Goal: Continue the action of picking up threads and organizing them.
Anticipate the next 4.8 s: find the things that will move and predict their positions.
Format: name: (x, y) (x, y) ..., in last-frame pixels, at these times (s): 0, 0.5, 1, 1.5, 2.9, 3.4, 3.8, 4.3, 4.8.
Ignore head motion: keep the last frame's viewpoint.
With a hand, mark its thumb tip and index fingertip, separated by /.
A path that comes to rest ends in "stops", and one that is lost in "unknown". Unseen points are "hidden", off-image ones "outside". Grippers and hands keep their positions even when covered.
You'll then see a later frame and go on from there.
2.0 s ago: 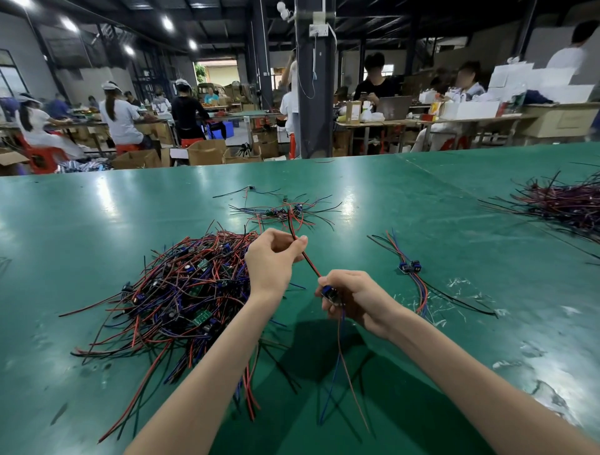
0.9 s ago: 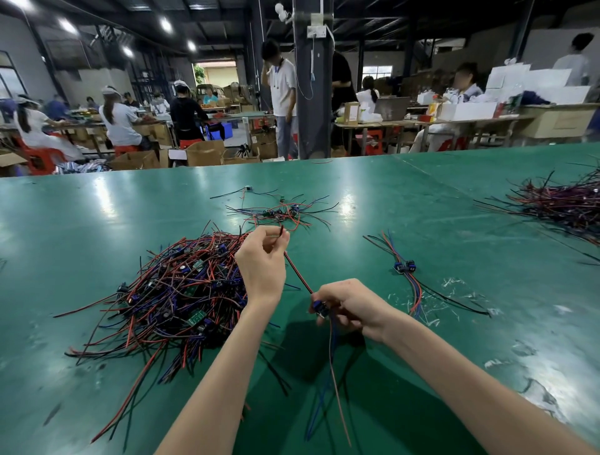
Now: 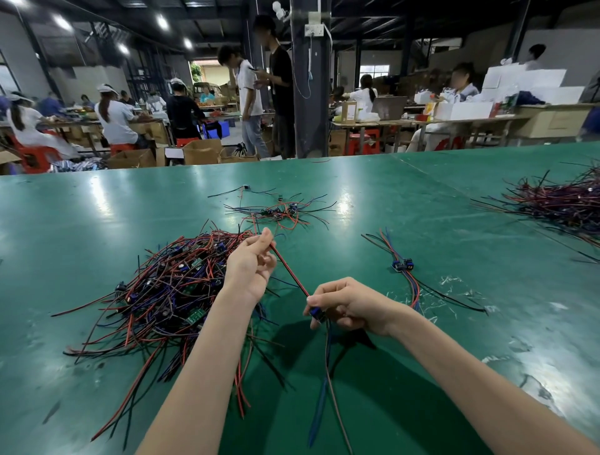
small circuit board with coloured wires: (318, 314) (316, 316) (317, 316) (319, 312) (334, 256) (316, 256) (314, 267) (311, 260) (297, 252)
left hand: (270, 232)/(265, 238) (277, 237)/(274, 246) (277, 236)/(274, 242) (273, 234)/(270, 240) (341, 271)/(344, 272) (327, 263)/(333, 266) (328, 268)/(331, 279) (325, 268)/(328, 272) (310, 257)/(312, 261)
right hand: (306, 300)/(310, 310) (306, 304)/(309, 315) (307, 305)/(312, 315) (308, 301)/(313, 312) (338, 255)/(337, 258) (320, 276)/(321, 279) (320, 288)/(324, 288) (318, 290)/(320, 298) (309, 299)/(321, 304)

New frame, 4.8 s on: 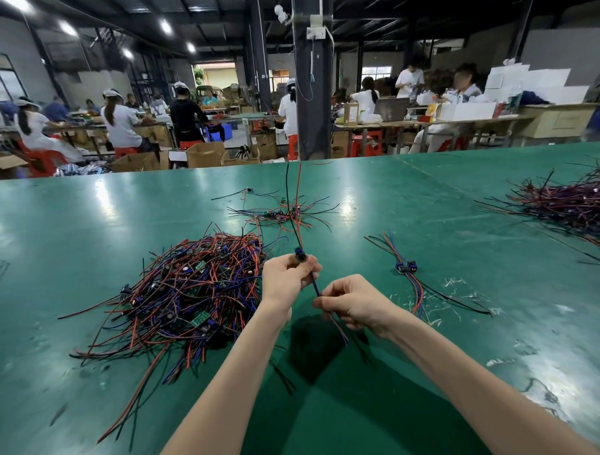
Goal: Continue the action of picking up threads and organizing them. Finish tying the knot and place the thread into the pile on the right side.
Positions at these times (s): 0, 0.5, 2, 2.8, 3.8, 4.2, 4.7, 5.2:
small circuit board with coloured wires: (300, 254) (276, 248) (279, 245) (278, 252) (316, 264) (342, 250) (411, 263) (404, 264)
left hand: (313, 260)/(316, 263) (290, 249)/(292, 253) (294, 246)/(297, 251) (293, 253)/(295, 257) (330, 269)/(326, 265) (335, 268)/(328, 262) (327, 272)/(329, 270) (340, 286)/(342, 280)
right hand: (312, 302)/(325, 307) (312, 308)/(319, 309) (314, 270)/(316, 303) (308, 309)/(317, 315) (326, 284)/(330, 291) (352, 265)/(355, 267) (425, 279)/(427, 284) (409, 262)/(413, 245)

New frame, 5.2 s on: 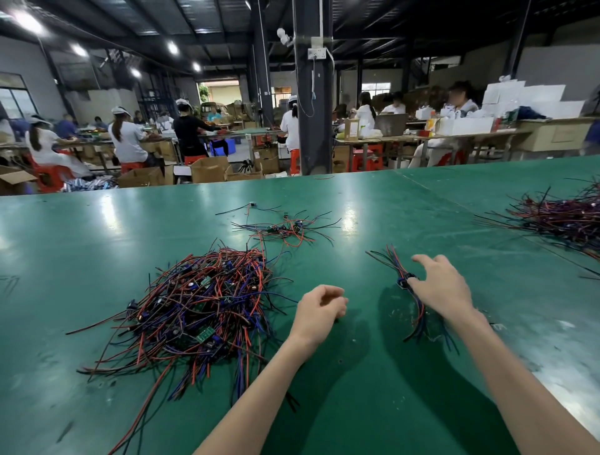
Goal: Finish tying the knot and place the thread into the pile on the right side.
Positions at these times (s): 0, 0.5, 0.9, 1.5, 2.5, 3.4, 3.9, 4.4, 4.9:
small circuit board with coloured wires: hidden hidden hidden (285, 225) (342, 294) (249, 222) hidden hidden hidden
small circuit board with coloured wires: hidden hidden hidden hidden hidden hidden (194, 263) (199, 224) (236, 216)
left hand: (342, 302)/(345, 296) (216, 256)/(229, 244) (232, 265)/(227, 260) (281, 224)/(289, 223) (337, 312)/(340, 296) (238, 222)/(249, 216) (198, 266)/(189, 258) (201, 224)/(195, 216) (241, 221)/(235, 204)
right hand: (411, 278)/(415, 260) (380, 282)/(388, 267) (354, 294)/(356, 278) (347, 286)/(346, 276) (344, 277)/(340, 275) (347, 283)/(338, 291) (346, 290)/(337, 296) stops

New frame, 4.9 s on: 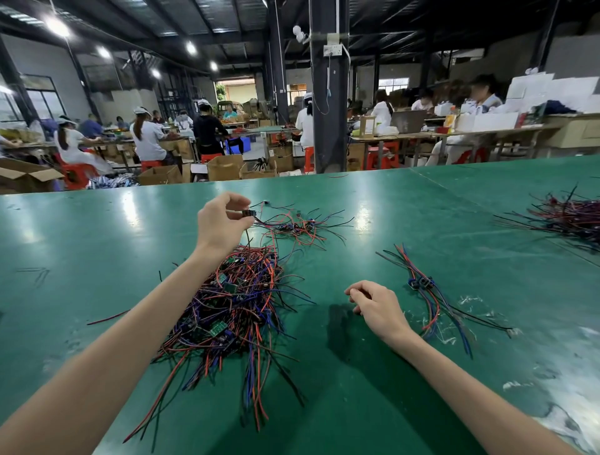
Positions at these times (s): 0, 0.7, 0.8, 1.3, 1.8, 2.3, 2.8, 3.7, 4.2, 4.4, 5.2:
small circuit board with coloured wires: (248, 214) (340, 239) (346, 242) (339, 225) hidden hidden hidden hidden hidden hidden hidden
small circuit board with a dark wire: hidden (302, 323) (302, 323) (302, 323) (302, 323) (324, 294) (327, 247) hidden hidden hidden hidden
small circuit board with red and black wires: hidden hidden hidden hidden hidden hidden hidden hidden hidden (208, 239) (322, 263)
left hand: (253, 219)/(248, 203) (340, 240)/(338, 240) (344, 244)/(346, 244) (335, 241)/(341, 227) (312, 307)/(313, 301) (317, 302)/(322, 287) (325, 259)/(321, 249) (204, 262)/(203, 253) (217, 266)/(219, 260) (212, 239)/(208, 239) (291, 184)/(304, 185)
right hand: (354, 290)/(346, 294) (349, 292)/(341, 296) (352, 293)/(340, 297) (351, 292)/(338, 297) (358, 297)/(344, 302) (370, 292)/(355, 290) (370, 296)/(353, 291) (363, 300)/(346, 302) (364, 302)/(346, 302) (363, 302)/(345, 303) (347, 284)/(334, 275)

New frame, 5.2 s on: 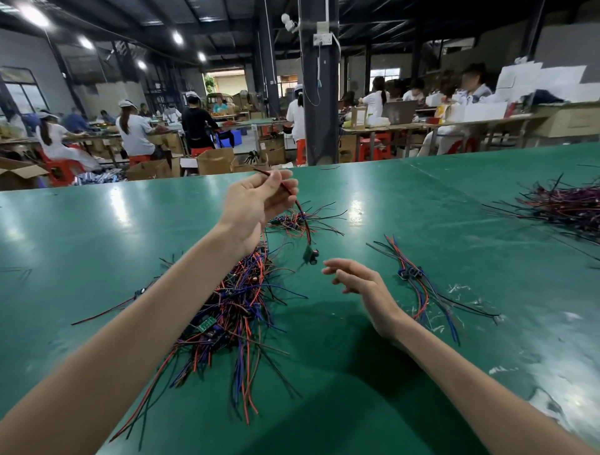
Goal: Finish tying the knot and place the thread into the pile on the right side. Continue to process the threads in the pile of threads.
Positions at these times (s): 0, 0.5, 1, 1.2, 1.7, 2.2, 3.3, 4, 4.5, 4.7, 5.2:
small circuit board with red and black wires: (310, 255) (327, 244) (307, 229) hidden hidden hidden hidden hidden hidden hidden hidden
small circuit board with coloured wires: hidden hidden hidden hidden hidden hidden (322, 252) (321, 279) (327, 299) (318, 296) (303, 277)
left hand: (277, 176)/(290, 177) (289, 197)/(299, 202) (311, 217)/(311, 225) (301, 187)/(287, 197) (247, 262)/(242, 265) (243, 268)/(237, 256) (317, 238)/(324, 217) (324, 260)/(319, 231) (330, 291)/(331, 284) (317, 284)/(315, 273) (299, 268)/(305, 265)
right hand: (337, 276)/(324, 268) (332, 268)/(322, 268) (348, 258)/(338, 262) (355, 267)/(348, 268) (342, 275)/(336, 275) (343, 276)/(337, 277) (330, 279)/(322, 267) (334, 265)/(332, 261) (332, 273)/(335, 270) (329, 275)/(339, 281) (308, 300)/(295, 314)

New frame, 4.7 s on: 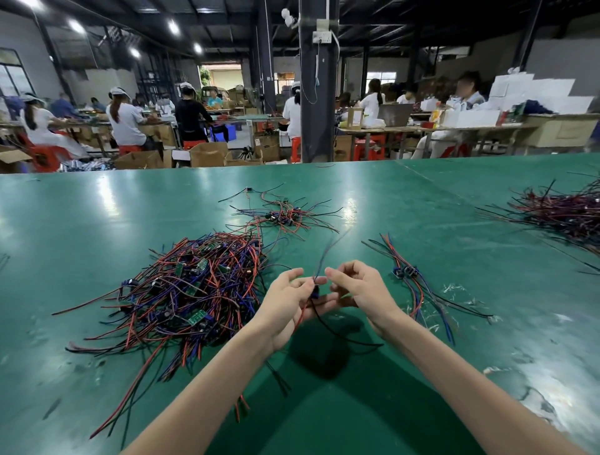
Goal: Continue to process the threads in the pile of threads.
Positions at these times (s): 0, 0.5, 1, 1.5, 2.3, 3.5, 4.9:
small circuit board with coloured wires: (313, 291) (299, 271) (304, 257) (300, 265) (318, 309) (320, 312) (337, 308)
left hand: (313, 279)/(311, 268) (295, 262)/(301, 259) (299, 250)/(302, 242) (291, 252)/(299, 257) (312, 285)/(314, 286) (311, 276)/(309, 283) (313, 256)/(313, 269)
right hand: (326, 270)/(336, 277) (304, 295)/(290, 309) (303, 296)/(297, 304) (310, 296)/(302, 305) (307, 303)/(321, 303) (309, 296)/(307, 312) (329, 296)/(328, 313)

